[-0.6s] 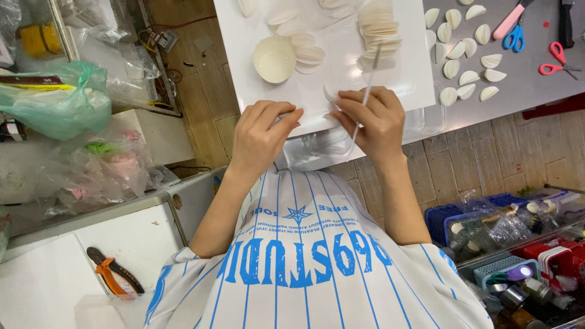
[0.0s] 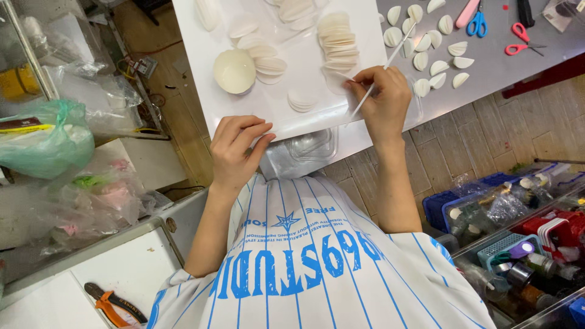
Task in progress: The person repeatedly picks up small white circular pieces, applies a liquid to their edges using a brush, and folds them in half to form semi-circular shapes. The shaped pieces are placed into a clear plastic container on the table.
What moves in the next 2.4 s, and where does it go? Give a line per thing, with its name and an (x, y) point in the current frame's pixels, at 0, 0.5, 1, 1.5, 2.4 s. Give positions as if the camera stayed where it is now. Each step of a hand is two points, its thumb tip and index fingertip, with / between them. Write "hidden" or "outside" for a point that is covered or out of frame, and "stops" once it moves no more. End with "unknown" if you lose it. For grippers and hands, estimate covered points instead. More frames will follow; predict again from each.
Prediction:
thin white brush: (383, 70) (346, 128) (321, 143) (279, 165) (285, 186)
white circular piece: (338, 82) (309, 151) (285, 154) (249, 188) (250, 182)
left hand: (274, 134)/(268, 125) (299, 145)/(302, 133) (279, 149)/(281, 130) (227, 185)/(241, 177) (246, 180)/(243, 164)
right hand: (347, 82)/(360, 79) (322, 148)/(326, 138) (299, 157)/(296, 148) (271, 180)/(263, 181) (262, 183)/(263, 179)

